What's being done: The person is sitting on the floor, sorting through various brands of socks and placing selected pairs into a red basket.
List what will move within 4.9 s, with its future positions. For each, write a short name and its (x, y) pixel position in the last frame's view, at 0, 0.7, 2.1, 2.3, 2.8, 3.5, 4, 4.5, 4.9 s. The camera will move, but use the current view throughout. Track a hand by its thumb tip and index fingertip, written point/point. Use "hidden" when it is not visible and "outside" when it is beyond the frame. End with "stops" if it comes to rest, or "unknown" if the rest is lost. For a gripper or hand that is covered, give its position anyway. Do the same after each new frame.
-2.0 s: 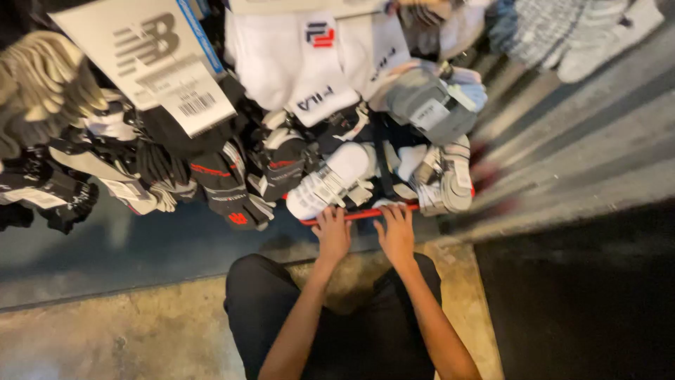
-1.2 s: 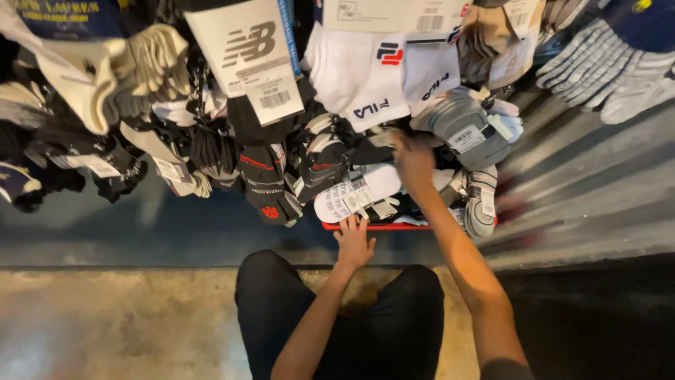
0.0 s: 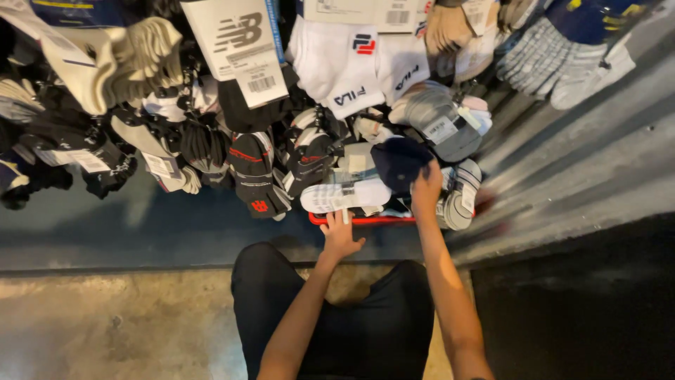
navy socks with tan tag: (401, 164) (440, 216) (412, 170) stops
black, white and gray FILA sock pack: (371, 134) (396, 195) (361, 232) (358, 240) (350, 232) (356, 255) (383, 277) (374, 276) (377, 171)
left hand: (363, 242)/(350, 213) (362, 207)/(373, 207) (355, 233)/(354, 205) (356, 238)/(353, 222) (357, 244)/(353, 241) (360, 266)/(340, 245) (361, 284)/(351, 243) (374, 279)/(367, 257) (361, 179)/(352, 162)
right hand: (414, 162)/(418, 151) (430, 211)/(421, 200) (366, 237)/(373, 217) (345, 257)/(363, 224) (370, 256)/(377, 238) (382, 250)/(375, 243) (404, 249)/(392, 246) (387, 252)/(389, 245) (377, 174)/(397, 150)

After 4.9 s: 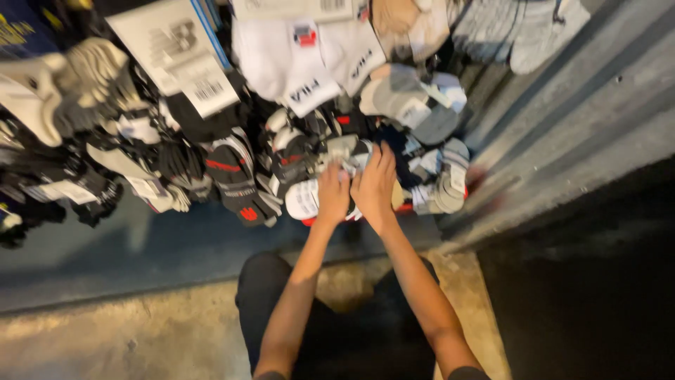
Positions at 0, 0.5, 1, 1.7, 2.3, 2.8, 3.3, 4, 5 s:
black, white and gray FILA sock pack: (359, 167) (355, 166) (349, 192) (345, 170) (350, 181) (354, 183) (354, 183) (354, 183) (361, 190)
beige no-show socks: hidden hidden hidden hidden hidden (344, 201) (317, 201) (319, 237) (323, 159)
black no-show socks with white tag: hidden hidden hidden hidden hidden (369, 211) (389, 226) (404, 262) (347, 141)
left hand: (346, 176)/(336, 161) (359, 197)/(352, 178) (350, 201)/(343, 185) (351, 198)/(338, 180) (352, 200)/(338, 181) (313, 201)/(329, 193) (309, 214)/(319, 203) (299, 228)/(308, 229) (347, 195)/(345, 181)
right hand: (359, 170)/(374, 144) (325, 134)/(325, 117) (361, 157)/(360, 154) (312, 130)/(314, 124) (337, 115)/(341, 100) (371, 222)/(371, 188) (408, 225)/(409, 223) (420, 239)/(395, 248) (356, 198)/(381, 185)

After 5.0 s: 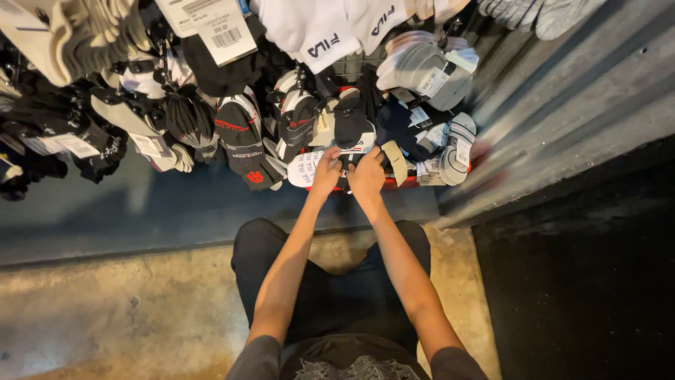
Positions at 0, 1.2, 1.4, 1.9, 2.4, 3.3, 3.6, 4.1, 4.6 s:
black, white and gray FILA sock pack: (353, 153) (351, 153) (362, 146) (358, 143) (345, 130) (354, 126) (369, 127) (424, 70) (487, 8)
left hand: (340, 163)/(339, 148) (331, 143)/(330, 135) (339, 131)/(339, 125) (338, 143)/(339, 148) (338, 150)/(339, 142) (344, 128)/(346, 122) (355, 133)/(357, 130) (387, 79)/(389, 83) outside
right hand: (349, 165)/(374, 151) (350, 170)/(370, 156) (358, 162)/(368, 152) (340, 176)/(348, 151) (344, 176)/(345, 166) (352, 180)/(355, 170) (374, 188)/(378, 174) (438, 98)/(442, 78) outside

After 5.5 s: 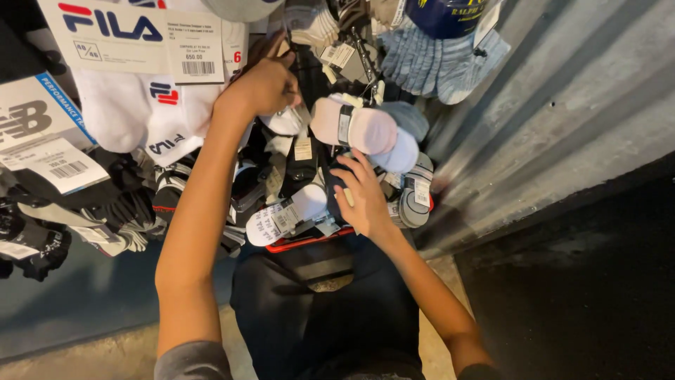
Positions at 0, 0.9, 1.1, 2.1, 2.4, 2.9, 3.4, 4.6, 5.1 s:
black, white and gray FILA sock pack: (287, 116) (272, 152) (278, 157) (271, 162) (272, 162) (269, 168) (269, 172) (283, 189) (195, 218)
gray no-show sock pack: (405, 120) (401, 120) (402, 125) (388, 129) (380, 123) (398, 125) (392, 123) (368, 194) (376, 216)
pink no-show sock pack: (353, 125) (347, 127) (349, 126) (343, 128) (342, 126) (348, 128) (348, 125) (322, 193) (327, 195)
white no-show sock pack with black band: (392, 151) (396, 151) (392, 156) (358, 154) (358, 152) (382, 156) (367, 151) (339, 209) (345, 209)
left hand: (294, 102)/(294, 100) (297, 109)/(291, 105) (297, 110)/(290, 107) (299, 117)/(295, 111) (301, 119)/(295, 107) (303, 119)/(299, 111) (305, 119)/(303, 115) (300, 140)/(302, 131) (370, 300)/(322, 225)
right hand: (338, 187)/(334, 174) (383, 93)/(384, 88) (384, 89)/(386, 89) (387, 96)/(387, 92) (381, 94)/(376, 82) (383, 93)/(384, 88) (393, 87)/(392, 82) (374, 157)/(375, 154) (409, 182)/(408, 181)

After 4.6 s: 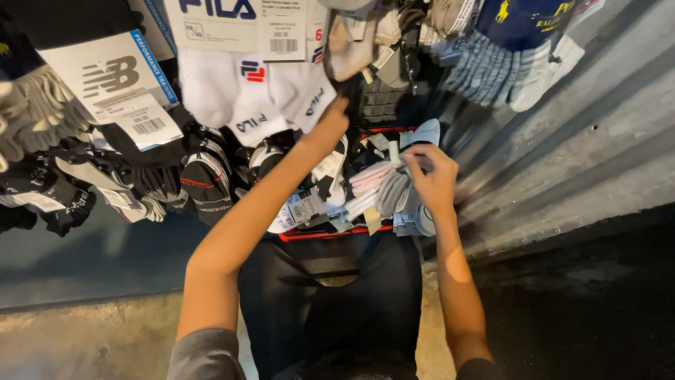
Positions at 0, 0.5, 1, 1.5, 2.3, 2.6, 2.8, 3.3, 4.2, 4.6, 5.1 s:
black, white and gray FILA sock pack: (330, 169) (285, 174) (285, 174) (285, 174) (285, 174) (285, 174) (285, 174) hidden hidden hidden hidden
gray no-show sock pack: (394, 190) (397, 212) (394, 181) (382, 183) (370, 168) (368, 171) (379, 178) (403, 154) (401, 93) (404, 100) (399, 86)
pink no-show sock pack: (369, 177) (389, 182) (416, 219) (405, 221) (348, 195) (343, 189) hidden hidden hidden hidden hidden
white no-show sock pack with black band: (365, 201) (371, 201) (363, 163) (359, 164) (336, 179) (337, 183) (345, 183) stops
left hand: (331, 130)/(334, 121) (383, 293)/(344, 215) (381, 195)/(384, 185) (369, 188)/(379, 182) (334, 174)/(304, 174) (334, 166)/(306, 154) (370, 167)/(358, 141) (406, 124)/(404, 121) (386, 48)/(387, 29) (392, 53)/(397, 41) (387, 35)/(390, 19)
right hand: (407, 154)/(408, 152) (439, 183)/(439, 182) (430, 154)/(427, 155) (409, 161)/(408, 158) (377, 174)/(388, 171) (386, 184)/(393, 169) (392, 187)/(400, 169) (408, 130)/(412, 117) (407, 54)/(409, 56) (418, 62)/(418, 52) (415, 27)/(413, 31)

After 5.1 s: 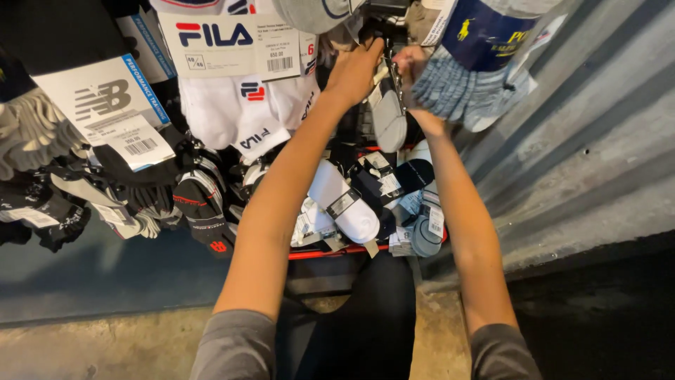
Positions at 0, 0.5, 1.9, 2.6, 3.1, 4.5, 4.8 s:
gray no-show sock pack: (387, 111) (384, 103) (388, 101) (402, 98) (389, 105) (389, 105) hidden
white no-show sock pack with black band: (342, 203) (342, 203) (342, 203) (342, 203) (342, 203) (344, 209) (378, 192)
left hand: (375, 63)/(378, 49) (362, 52)/(370, 34) (373, 49)/(373, 43) (345, 107)/(352, 81) (326, 165)/(336, 143) (364, 204)/(365, 196) (396, 160)/(398, 155)
right hand: (401, 57)/(399, 60) (389, 45)/(393, 39) (397, 53)/(396, 41) (387, 105)/(392, 88) (390, 167)/(390, 167) (374, 177)/(372, 181) (412, 148)/(409, 151)

